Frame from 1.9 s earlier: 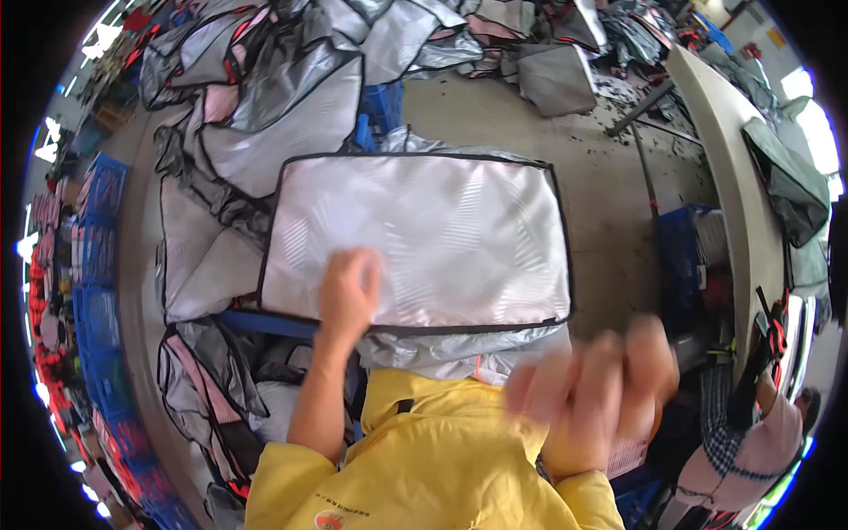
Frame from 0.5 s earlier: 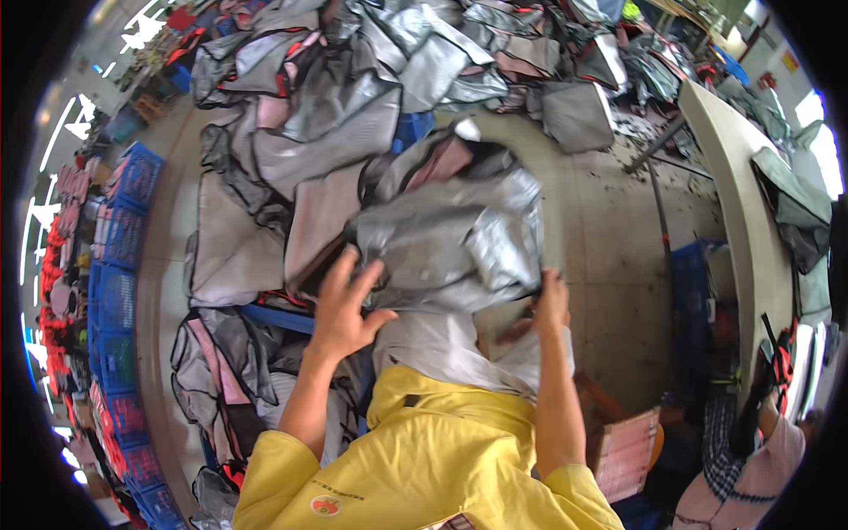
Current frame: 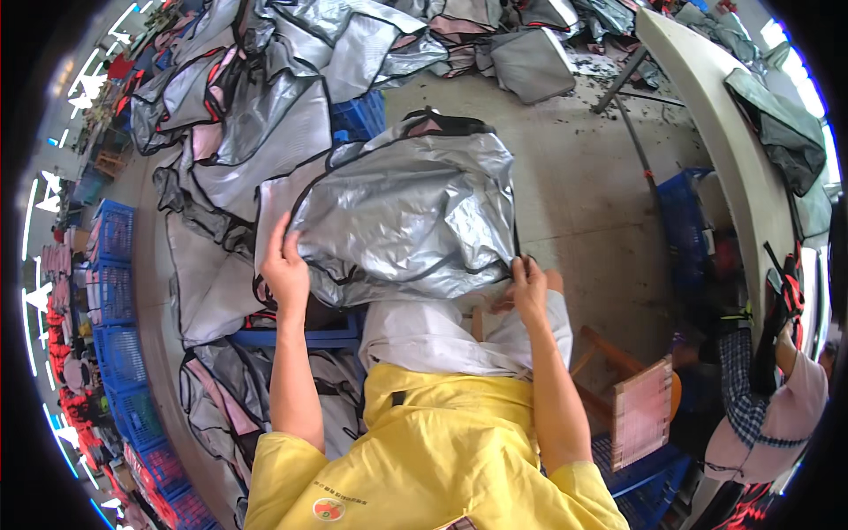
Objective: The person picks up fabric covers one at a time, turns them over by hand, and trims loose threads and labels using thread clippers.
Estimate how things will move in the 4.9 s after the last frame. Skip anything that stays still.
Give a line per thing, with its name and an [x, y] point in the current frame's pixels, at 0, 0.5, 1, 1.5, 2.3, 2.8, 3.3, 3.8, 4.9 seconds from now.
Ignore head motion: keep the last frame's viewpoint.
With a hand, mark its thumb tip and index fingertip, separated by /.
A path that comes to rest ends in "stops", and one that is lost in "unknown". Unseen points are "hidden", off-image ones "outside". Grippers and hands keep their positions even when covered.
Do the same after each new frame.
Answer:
silver and pink fabric cover with black trim: [398, 219] [380, 214] [408, 221] [386, 233] [375, 247] [390, 239] [394, 232] [409, 247] [386, 252]
black thread clippers with orange cord: [525, 265] [517, 267] [546, 288] [529, 281] [543, 274] [539, 282] [534, 291] [586, 319] [603, 281]
left hand: [292, 235]/[286, 217] [413, 262]/[412, 261] [407, 334]/[425, 324] [407, 339]/[405, 330] [317, 334]/[323, 356] [272, 317]/[294, 315] [342, 215]/[329, 201] [447, 332]/[467, 306] [276, 272]/[271, 256]
right hand: [515, 260]/[513, 261] [508, 256]/[508, 268] [532, 280]/[521, 292] [504, 279]/[512, 257] [523, 269]/[525, 266] [520, 282]/[521, 268] [518, 289]/[522, 272] [573, 309]/[565, 318] [583, 275]/[589, 266]

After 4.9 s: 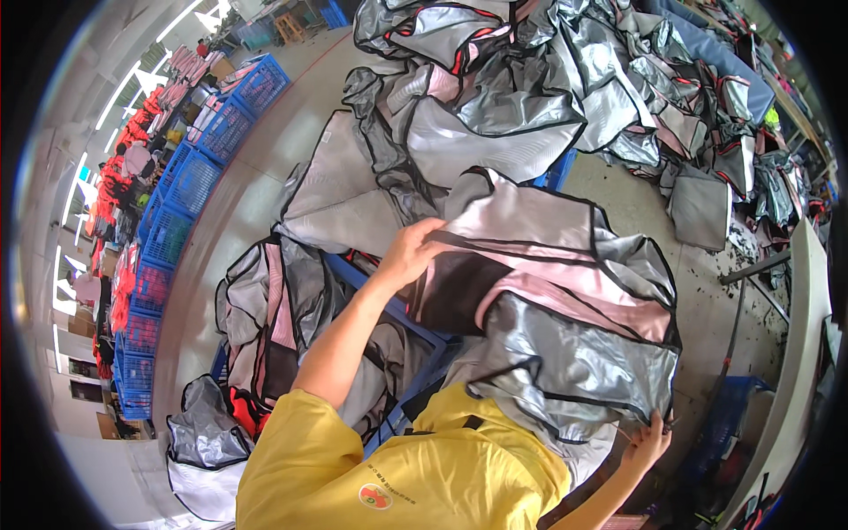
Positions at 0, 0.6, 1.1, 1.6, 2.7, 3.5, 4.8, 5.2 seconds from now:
silver and pink fabric cover with black trim: [550, 298] [564, 303] [576, 314] [588, 324] [569, 303] [610, 325] [615, 296] [603, 334]
black thread clippers with orange cord: [665, 427] [644, 437] [631, 441] [617, 453] hidden [666, 445] hidden hidden
left hand: [449, 244]/[452, 227] [468, 254]/[481, 236] [443, 255]/[441, 219] [578, 285]/[599, 248] [530, 386]/[527, 373] [594, 315]/[608, 299] [645, 171]/[645, 175] [544, 297]/[553, 293]
right hand: [656, 413]/[664, 409] [637, 427]/[638, 436] [618, 433]/[627, 425] [606, 442]/[611, 437] [633, 350]/[635, 349] [657, 438]/[651, 428] [676, 325]/[689, 312] [525, 441]/[525, 428]

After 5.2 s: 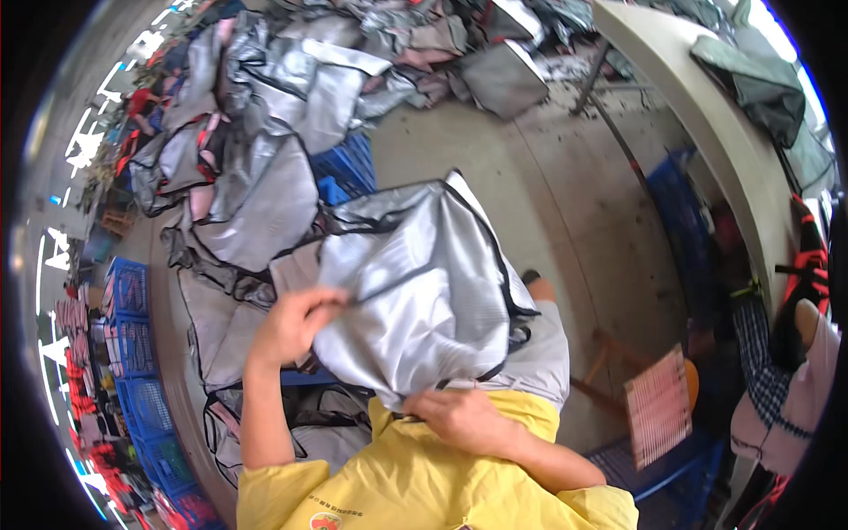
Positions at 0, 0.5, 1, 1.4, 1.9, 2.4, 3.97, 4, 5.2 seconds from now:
silver and pink fabric cover with black trim: [411, 291] [399, 295] [397, 289] [379, 297] [372, 303] [391, 306] [415, 278] [418, 280] [316, 272]
black thread clippers with orange cord: hidden hidden [498, 359] [573, 323] hidden hidden hidden hidden hidden
left hand: [332, 310]/[341, 299] [331, 363]/[341, 354] [391, 338]/[384, 331] [397, 379]/[394, 372] [458, 391]/[452, 378] [372, 272]/[364, 261] [364, 293]/[369, 306] [365, 289]/[370, 303] [290, 347]/[270, 345]
right hand: [428, 418]/[414, 411] [476, 344]/[495, 327] [468, 363]/[482, 352] [561, 305]/[545, 330] [429, 238]/[454, 218] [457, 249]/[478, 243] [459, 290]/[456, 274] [460, 295]/[456, 279] [480, 149]/[484, 153]

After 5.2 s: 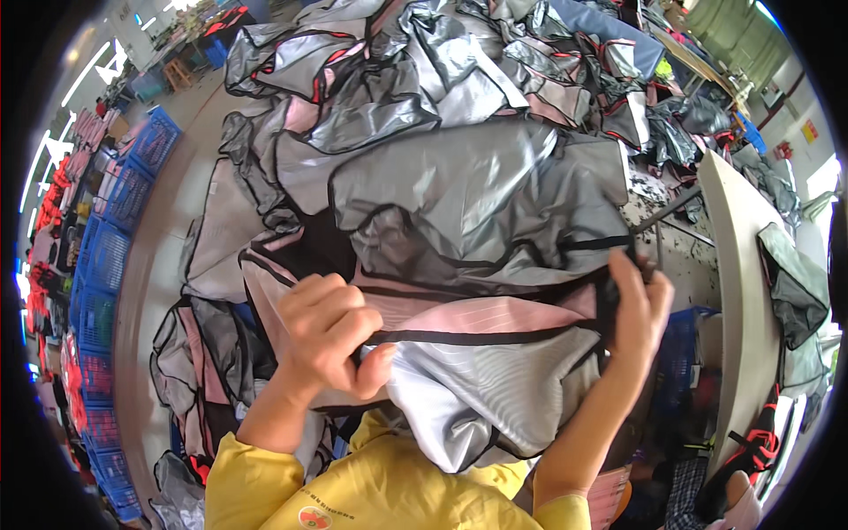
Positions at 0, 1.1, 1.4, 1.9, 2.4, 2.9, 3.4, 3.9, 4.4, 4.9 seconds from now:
silver and pink fabric cover with black trim: [450, 278] [440, 282] [454, 281] [454, 280] [444, 286] [446, 273] [457, 289] [441, 295] [446, 316] [440, 318]
left hand: [398, 343]/[367, 327] [404, 348]/[401, 347] [421, 284]/[420, 301] [403, 338]/[397, 360] [428, 369]/[423, 387] [407, 366]/[407, 388] [436, 253]/[442, 241] [433, 302]/[433, 298] [477, 369]/[467, 366] [469, 377]/[460, 375]
right hand: [623, 255]/[619, 255] [556, 365]/[553, 376] [549, 364]/[547, 374] [540, 373]/[536, 381] [597, 334]/[595, 330] [567, 307]/[568, 315] [563, 347]/[557, 357] [565, 343]/[560, 354] [621, 349]/[609, 361] [614, 319]/[617, 316]

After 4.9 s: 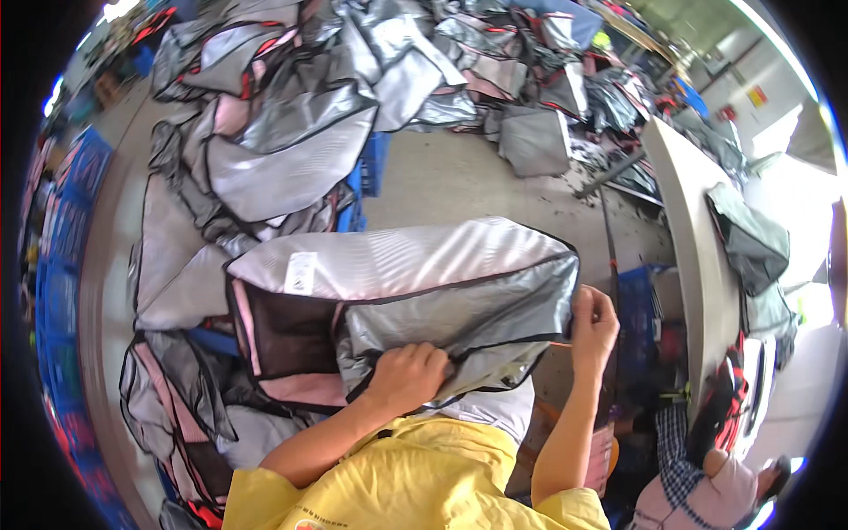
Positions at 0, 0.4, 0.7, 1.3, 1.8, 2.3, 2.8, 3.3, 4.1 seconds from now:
silver and pink fabric cover with black trim: [404, 311] [404, 308] [405, 307] [450, 293] [452, 286] [740, 180] [736, 212] [731, 241] [731, 241]
left hand: [445, 369]/[436, 369] [432, 369]/[424, 371] [430, 371]/[423, 371] [333, 306]/[304, 292] [340, 338]/[304, 347] [748, 196]/[731, 152] [468, 266]/[461, 244] [297, 218]/[301, 229] [315, 171]/[329, 198]
right hand: [582, 294]/[584, 290] [535, 340]/[564, 317] [511, 353]/[546, 326] [453, 358]/[460, 340] [534, 304]/[529, 292] unknown

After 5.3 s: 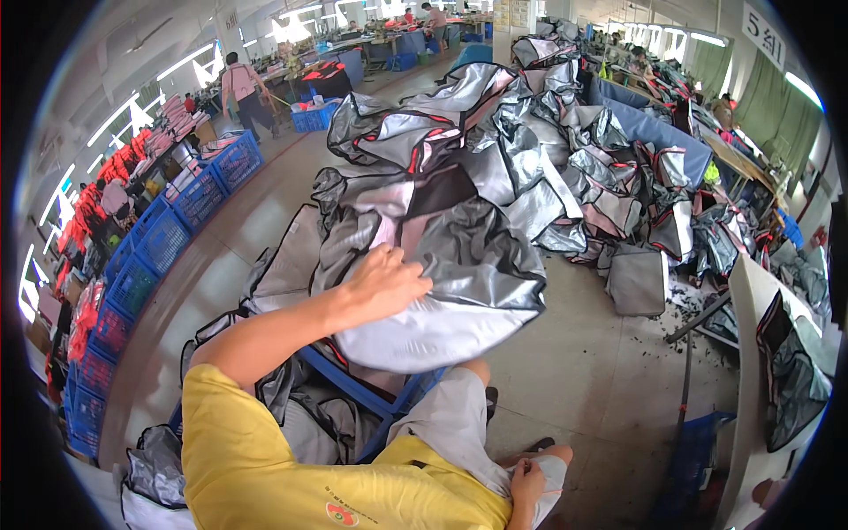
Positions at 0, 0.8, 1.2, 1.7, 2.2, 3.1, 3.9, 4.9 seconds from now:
silver and pink fabric cover with black trim: [431, 278] [459, 291] [450, 313] [459, 320] [461, 319] [475, 327] [486, 338] [493, 338]
black thread clippers with orange cord: hidden [533, 430] [555, 435] [627, 482] [566, 440] [521, 428] [538, 436] [451, 417]
left hand: [412, 293]/[413, 287] [378, 247]/[368, 250] [363, 280]/[355, 282] [371, 288]/[363, 287] [369, 293]/[364, 286] [422, 277]/[414, 269] [429, 399]/[418, 410] [435, 391]/[432, 401]
right hand: [522, 461]/[524, 464] [533, 419]/[521, 414] [552, 423]/[543, 411] [665, 523]/[693, 461] [615, 442]/[600, 392] [544, 395]/[531, 402] [532, 426]/[524, 429] [449, 420]/[458, 413]

